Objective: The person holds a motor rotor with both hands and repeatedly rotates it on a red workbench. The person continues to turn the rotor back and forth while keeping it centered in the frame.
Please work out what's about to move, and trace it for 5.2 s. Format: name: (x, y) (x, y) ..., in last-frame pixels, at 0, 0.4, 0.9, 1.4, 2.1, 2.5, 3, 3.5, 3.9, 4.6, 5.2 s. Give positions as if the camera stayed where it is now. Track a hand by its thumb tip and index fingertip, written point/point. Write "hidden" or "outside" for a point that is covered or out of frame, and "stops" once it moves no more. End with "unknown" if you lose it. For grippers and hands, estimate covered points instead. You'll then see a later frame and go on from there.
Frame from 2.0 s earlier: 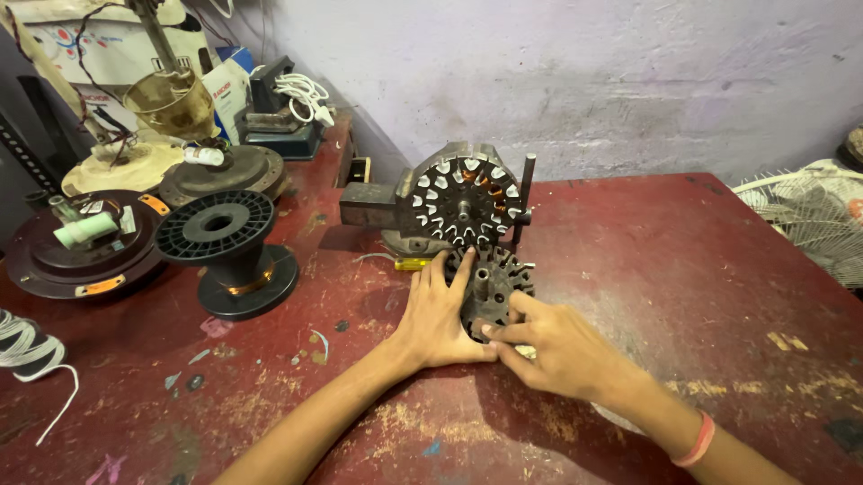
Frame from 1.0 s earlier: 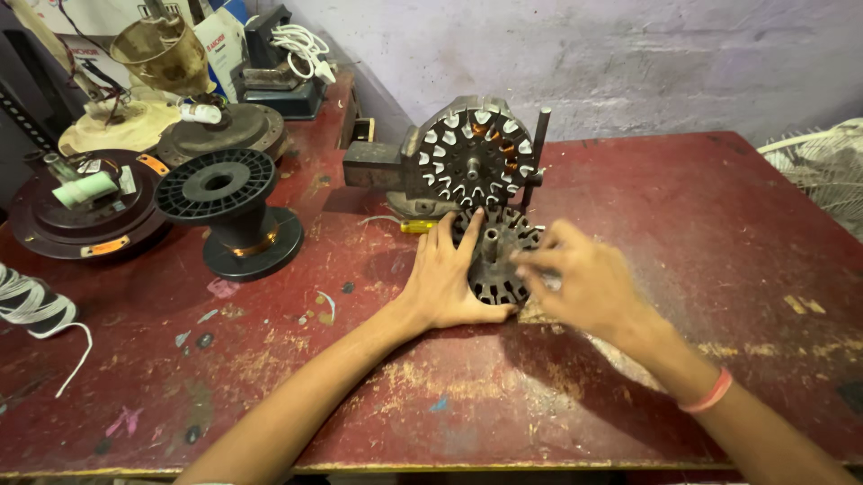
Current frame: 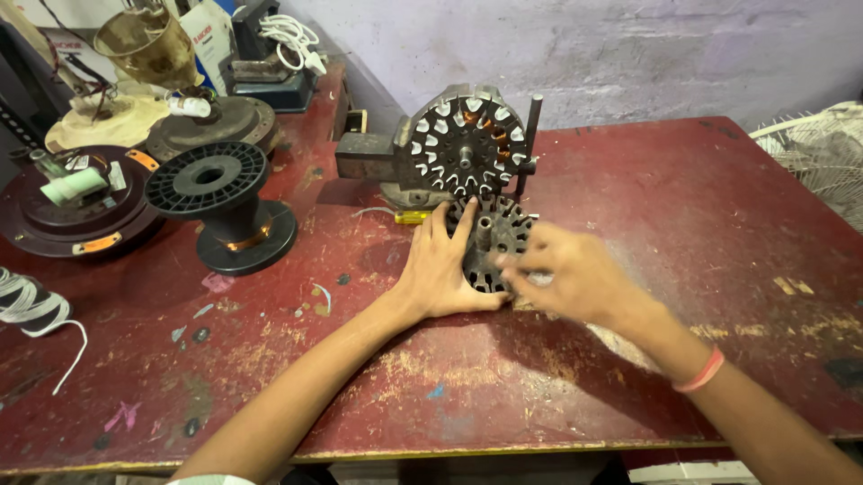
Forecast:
brown sandpaper strip: (504, 263) (528, 239) (518, 250) (514, 253) (486, 280) (493, 276) (502, 265) (492, 275) (494, 272) (527, 237) (527, 234)
right hand: (504, 279)/(500, 266) (524, 253)/(531, 244) (514, 263)/(516, 252) (514, 267)/(519, 259) (497, 296)/(492, 285) (500, 294)/(495, 284) (507, 284)/(498, 268) (501, 294)/(497, 282) (501, 286)/(495, 270) (527, 251)/(525, 238) (524, 248)/(521, 235)

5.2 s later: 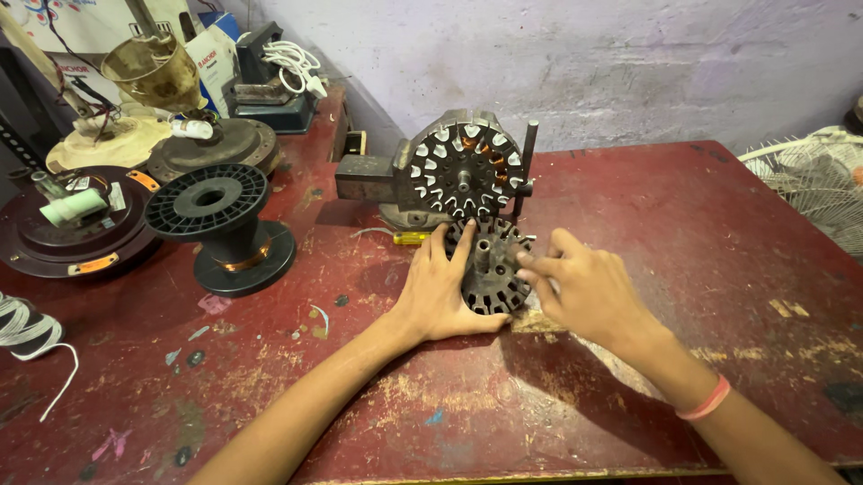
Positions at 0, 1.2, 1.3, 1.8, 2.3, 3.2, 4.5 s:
brown sandpaper strip: (525, 260) (495, 289) (516, 268) (525, 262) (528, 263) (499, 303) (528, 253)
right hand: (522, 274)/(518, 260) (507, 307)/(495, 293) (516, 287)/(512, 273) (521, 278)/(518, 262) (531, 285)/(521, 264) (534, 312)/(501, 304) (526, 270)/(524, 248)

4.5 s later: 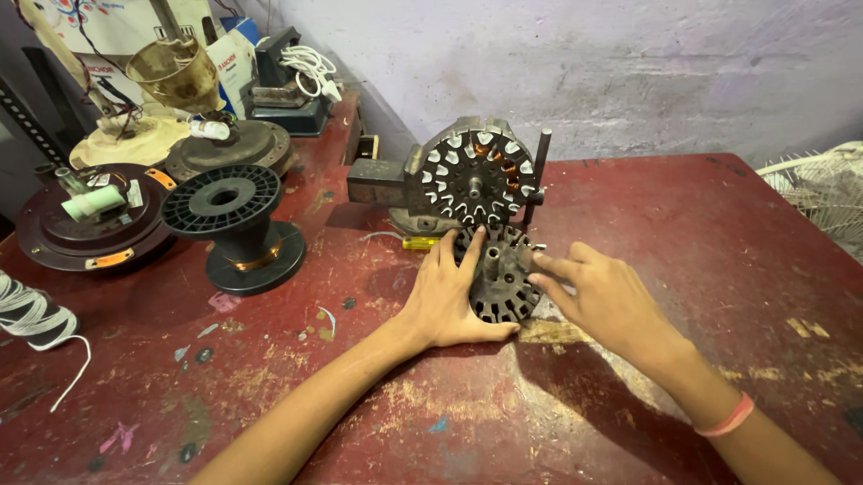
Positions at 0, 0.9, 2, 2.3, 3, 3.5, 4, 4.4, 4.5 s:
brown sandpaper strip: (538, 263) (544, 261) (516, 289) (513, 290) (518, 279) (512, 293) (537, 292) stops
right hand: (537, 280)/(535, 258) (543, 278)/(545, 260) (517, 314)/(514, 284) (530, 303)/(519, 280) (530, 290)/(509, 274) (508, 311)/(507, 292) (524, 292)/(521, 282) stops

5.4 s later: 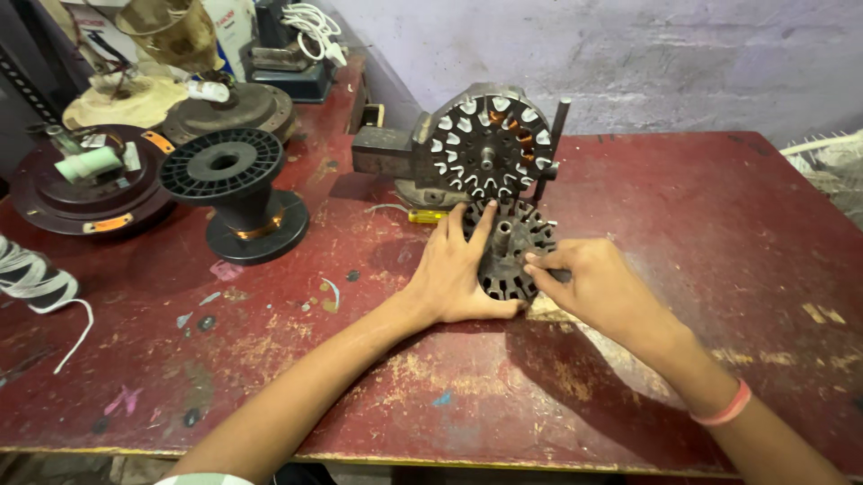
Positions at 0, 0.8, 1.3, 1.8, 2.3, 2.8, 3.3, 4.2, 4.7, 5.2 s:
brown sandpaper strip: (546, 268) (542, 262) (535, 227) (542, 245) (546, 223) (539, 222) (540, 224) (540, 245) (543, 248) (529, 225)
right hand: (532, 272)/(529, 254) (522, 259)/(526, 249) (521, 224)/(524, 215) (524, 239)/(523, 224) (529, 223)/(530, 206) (519, 218)/(522, 205) (524, 224)/(524, 211) (532, 247)/(523, 238) (528, 243)/(524, 246) (531, 234)/(522, 217)

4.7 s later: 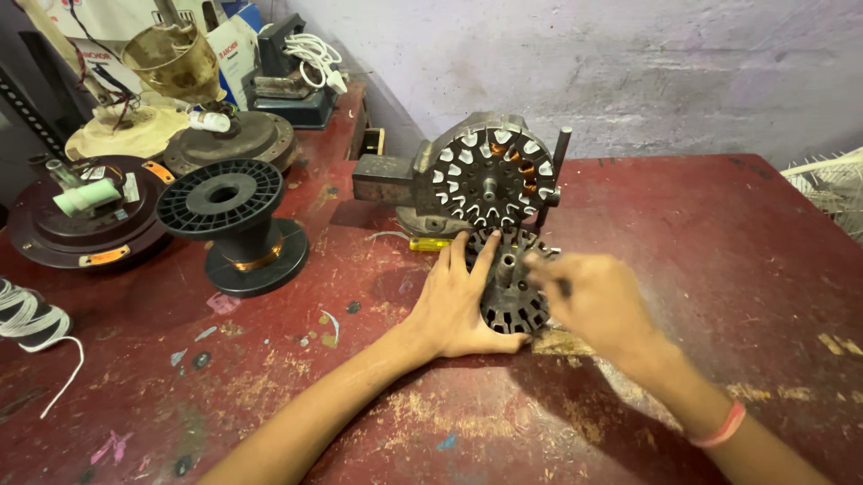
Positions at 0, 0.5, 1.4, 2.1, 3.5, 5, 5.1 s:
brown sandpaper strip: (549, 276) (534, 254) (569, 271) (564, 258) (545, 252) (540, 254) (543, 245)
right hand: (533, 272)/(529, 275) (537, 263)/(527, 245) (552, 249)/(542, 256) (584, 228)/(538, 227) (551, 271)/(534, 259) (552, 266)/(533, 260) (556, 263)/(536, 253)

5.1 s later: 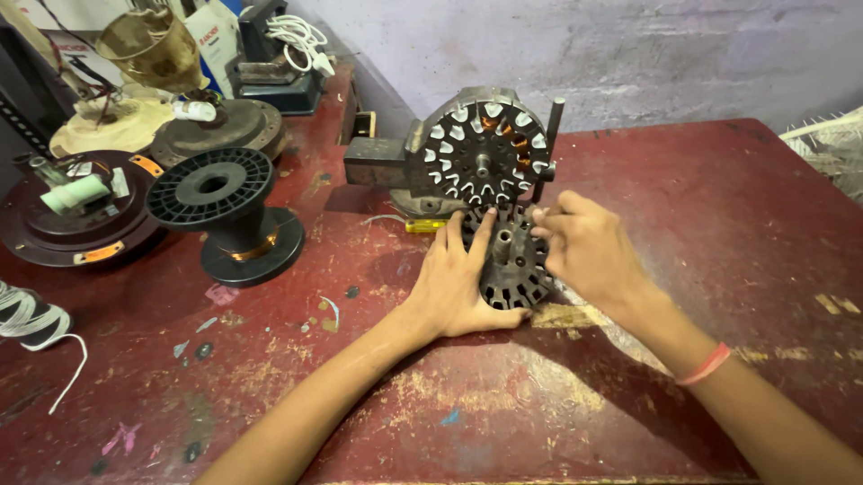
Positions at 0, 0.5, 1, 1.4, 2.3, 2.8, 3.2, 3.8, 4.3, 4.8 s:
brown sandpaper strip: (539, 221) (530, 229) (522, 241) (523, 239) (522, 238) (520, 236) (520, 237) (531, 220) (526, 228) (542, 221)
right hand: (553, 239)/(533, 230) (544, 236)/(524, 233) (542, 249)/(535, 249) (552, 266)/(524, 249) (550, 267)/(523, 251) (546, 266)/(520, 251) (546, 261)/(520, 244) (554, 251)/(527, 220) (551, 248)/(521, 225) (565, 241)/(536, 218)

